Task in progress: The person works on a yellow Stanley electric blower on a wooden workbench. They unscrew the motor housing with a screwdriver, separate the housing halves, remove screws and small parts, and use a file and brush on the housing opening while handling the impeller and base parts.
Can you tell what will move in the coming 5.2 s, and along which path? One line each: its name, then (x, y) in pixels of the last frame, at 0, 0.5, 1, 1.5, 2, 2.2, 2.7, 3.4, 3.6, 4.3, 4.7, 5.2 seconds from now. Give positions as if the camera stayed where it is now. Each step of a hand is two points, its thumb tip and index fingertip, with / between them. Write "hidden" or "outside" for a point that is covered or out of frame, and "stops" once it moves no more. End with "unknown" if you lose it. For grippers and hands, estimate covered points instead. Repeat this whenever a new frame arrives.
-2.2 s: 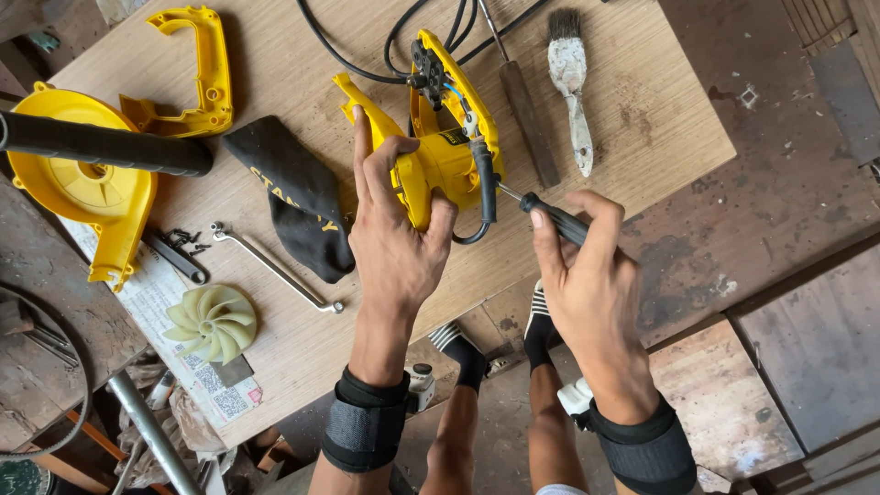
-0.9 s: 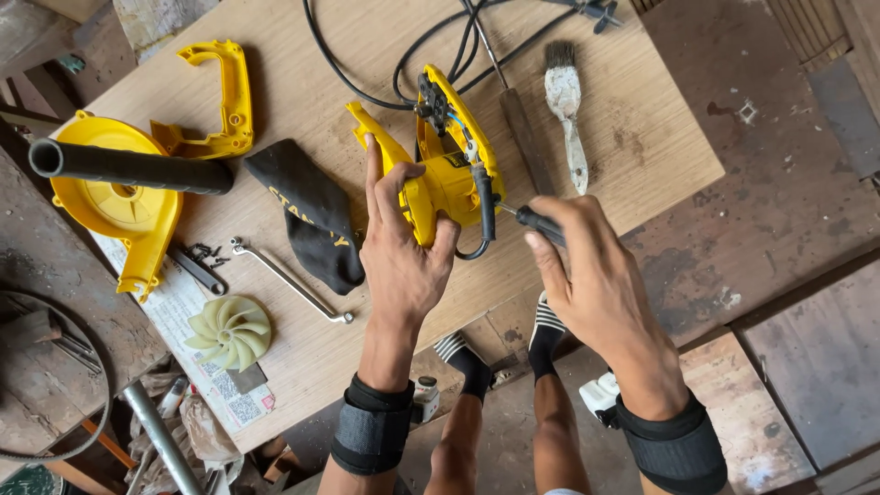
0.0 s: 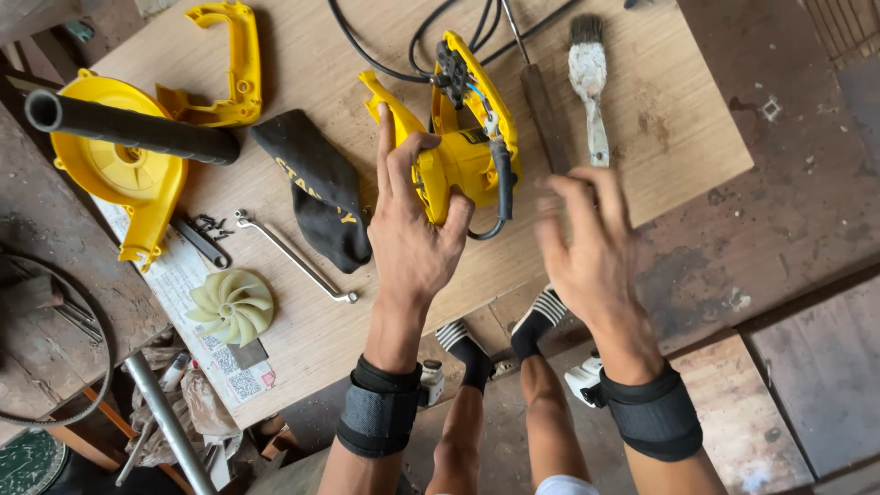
small black-handled screwdriver: hidden hidden hidden hidden (579, 220) (582, 224) (588, 233) (680, 224) (725, 220) hidden hidden hidden
white paintbrush: (590, 85) (590, 85) (590, 85) (590, 85) (590, 85) (590, 85) (590, 85) (601, 91) (680, 125) (555, 249) (558, 238) (564, 213)
right hand: (546, 207)/(549, 184) (523, 193)/(525, 172) (519, 200)/(526, 179) (527, 196)/(529, 179) (553, 214)/(556, 201) (541, 228)/(539, 208) (574, 217)/(571, 197) (612, 171)/(637, 150) (697, 171)/(715, 152) (543, 236)/(552, 229) (551, 228)/(560, 219) (549, 203)/(556, 208)

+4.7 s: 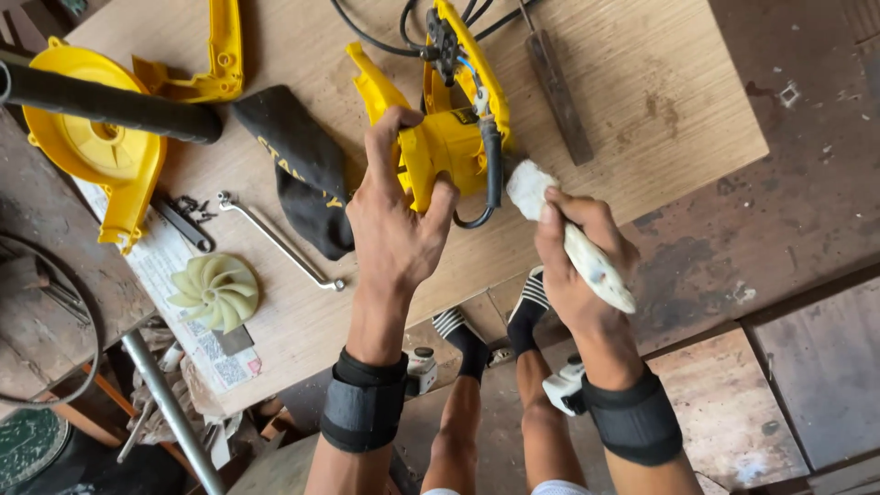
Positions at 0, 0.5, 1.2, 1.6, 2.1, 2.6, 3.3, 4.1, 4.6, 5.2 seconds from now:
yellow Stanley blower body: (447, 135) (448, 123) (457, 119) (451, 128) (415, 165) (409, 194) (392, 196) (418, 186) (432, 194) (463, 205)
small black-handled screwdriver: hidden hidden hidden hidden hidden hidden hidden (659, 227) (544, 223) (564, 242)
white paintbrush: (553, 220) (560, 195) (581, 185) (675, 159) (641, 117) (640, 113) (641, 120) (646, 96) stops
left hand: (441, 178)/(403, 111) (443, 172)/(404, 109) (447, 172)/(409, 112) (440, 179)/(404, 120) (414, 230)/(357, 219) (399, 284)/(378, 251) (483, 242)/(374, 195) (472, 230)/(377, 193) (459, 238)/(368, 185) (412, 210)/(404, 206)
right hand: (546, 210)/(556, 201) (546, 185)/(553, 190) (554, 185)/(566, 177) (638, 183)/(654, 162) (659, 179)/(620, 128) (676, 169)/(630, 143) (661, 161)/(642, 125) (623, 191)/(623, 173) (514, 197)/(517, 194) (504, 223)/(534, 246)

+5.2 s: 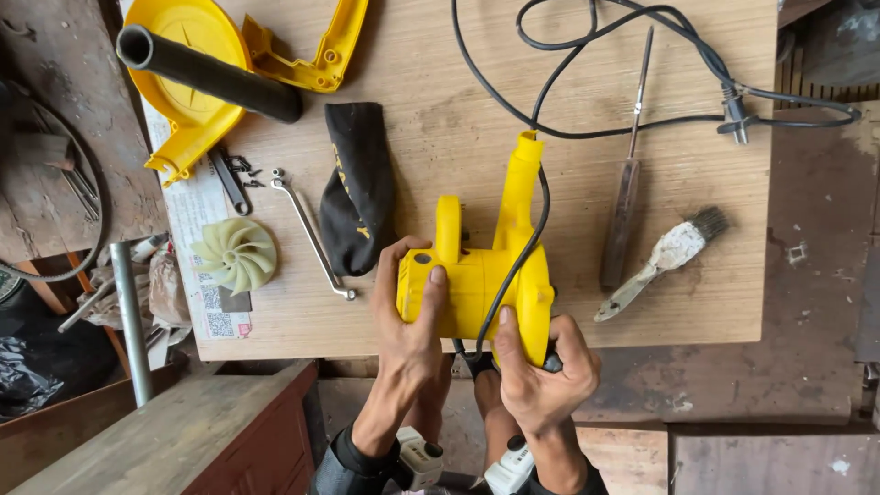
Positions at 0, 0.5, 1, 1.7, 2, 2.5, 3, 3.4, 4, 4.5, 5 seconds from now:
yellow Stanley blower body: (481, 282) (471, 280) (466, 279) (473, 275) (472, 272) (456, 271) (466, 278) (470, 269) (476, 286) (463, 292) (489, 281)
small black-handled screwdriver: (553, 360) (541, 373) (512, 376) (546, 324) (551, 326) (539, 334) (537, 334) (552, 288) (575, 222) stops
long brown-handled screwdriver: (630, 165) (630, 165) (630, 165) (630, 165) (630, 165) (630, 165) (630, 165) (630, 165) (633, 137) (644, 194) outside
left hand: (435, 269)/(427, 250) (421, 286)/(413, 246) (404, 269)/(427, 247) (390, 250)/(431, 244) (419, 257)/(431, 247) (334, 288)/(403, 247) (395, 291)/(414, 245) (392, 285)/(404, 250) (409, 304)/(411, 297) (430, 320)/(370, 274) (486, 321)/(463, 253)
right hand: (509, 317)/(526, 349) (500, 325)/(513, 362) (473, 331)/(488, 357) (523, 289)/(537, 277) (533, 290)/(541, 276) (522, 295)/(533, 285) (524, 293)/(524, 273) (614, 301)/(612, 278) (602, 195)/(625, 162) (616, 228)/(655, 194) outside

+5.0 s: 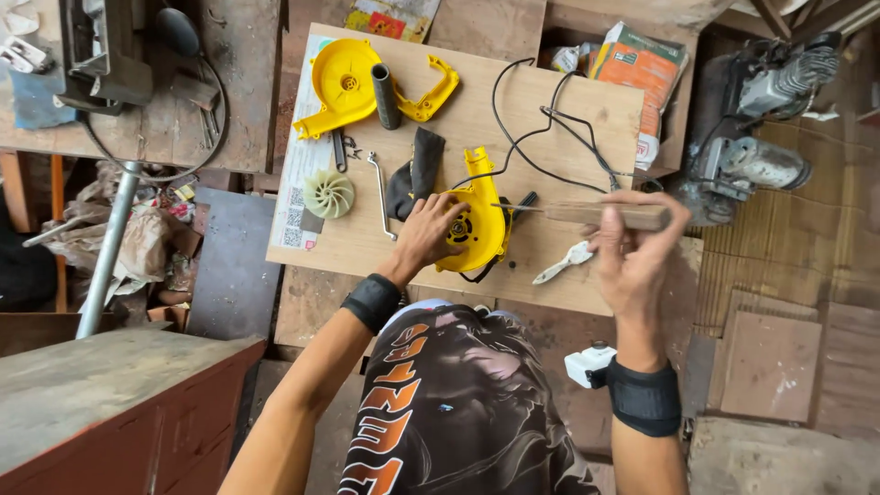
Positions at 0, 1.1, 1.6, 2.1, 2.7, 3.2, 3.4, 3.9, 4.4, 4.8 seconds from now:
long brown-handled screwdriver: (577, 213) (494, 215) (506, 187) hidden hidden hidden hidden (491, 232) (491, 218) (494, 219)
left hand: (464, 252)/(465, 201) (475, 252)/(485, 220) (475, 232)/(484, 224) (473, 233)/(474, 220) (479, 230)/(487, 220) (480, 243)/(484, 233) (477, 251)/(478, 226) (473, 256)/(481, 219) (478, 242)/(488, 229) (475, 243)/(489, 228)
right hand: (609, 210)/(639, 199) (513, 206)/(501, 216) (501, 188)/(493, 179) (492, 199)/(527, 207) (502, 211)/(518, 182) (489, 240)/(477, 222) (490, 231)/(506, 212) (503, 230)/(523, 219) (504, 197)/(524, 199) (505, 234)/(506, 210)

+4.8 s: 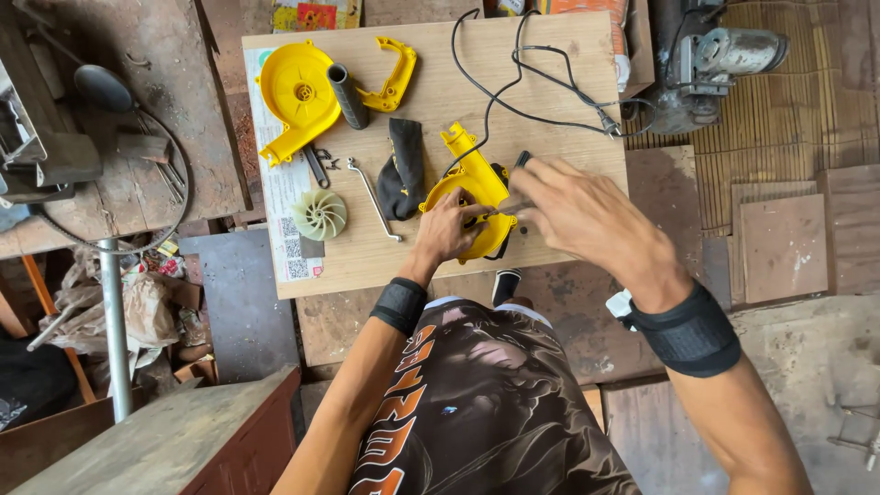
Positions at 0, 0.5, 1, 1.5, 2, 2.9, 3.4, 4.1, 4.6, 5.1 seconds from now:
yellow Stanley blower body: (473, 203) (473, 204) (472, 204) (467, 202) (469, 199) (473, 179) (465, 172) (465, 191) (463, 205) (470, 212)
long brown-handled screwdriver: (509, 206) (506, 209) (503, 205) (486, 213) (496, 209) (510, 182) (511, 174) (514, 189) (510, 193) (514, 205)
left hand: (483, 228)/(494, 209) (479, 231)/(488, 211) (480, 234)/(487, 209) (480, 230)/(484, 207) (482, 233)/(489, 208) (479, 225)/(478, 185) (488, 211)/(491, 195) (489, 214)/(490, 203) (496, 218)/(484, 206) (513, 227)/(494, 208)
right hand: (526, 220)/(521, 194) (543, 220)/(504, 195) (524, 208)/(503, 195) (494, 228)/(490, 212) (547, 228)/(501, 203) (516, 206)/(510, 179) (535, 187)/(515, 157) (524, 193)/(542, 164) (516, 204)/(529, 172) (516, 214)/(519, 184)

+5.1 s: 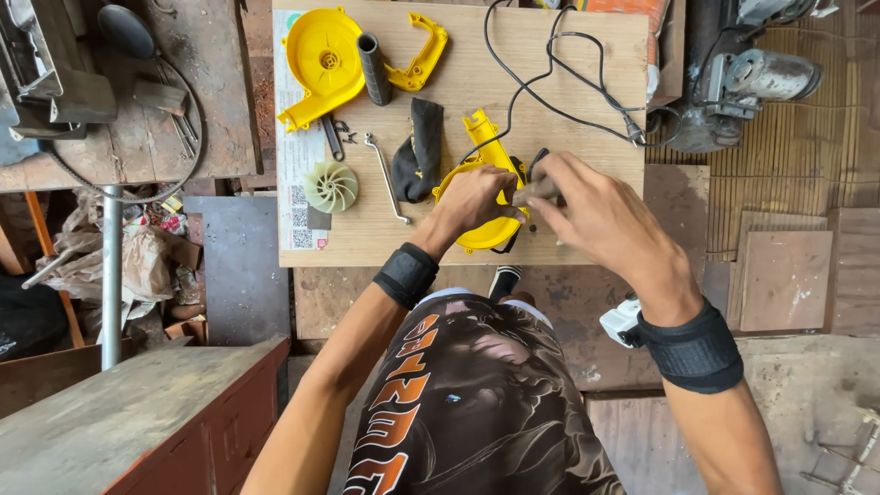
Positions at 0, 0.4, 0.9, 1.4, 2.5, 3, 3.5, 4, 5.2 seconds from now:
yellow Stanley blower body: (484, 195) (486, 201) (490, 210) (490, 208) (450, 165) (450, 165) (451, 176) (457, 182) (458, 184)
long brown-handled screwdriver: (531, 194) (533, 198) (543, 204) (551, 209) (632, 167) (568, 147) (471, 166) (451, 163) (442, 165)
left hand: (524, 219)/(507, 195) (520, 221)/(514, 200) (526, 231)/(513, 208) (498, 223)/(503, 216) (368, 122)/(364, 111) (378, 158)/(373, 145) (446, 204)/(427, 178) (449, 196)/(439, 191) (446, 197)/(429, 187)
right hand: (531, 204)/(540, 174) (544, 201)/(549, 175) (552, 216)/(550, 170) (567, 220)/(566, 172) (652, 172)/(680, 129) (604, 147)/(641, 117) (493, 169)/(512, 146) (463, 154)/(491, 151) (425, 171)/(443, 180)

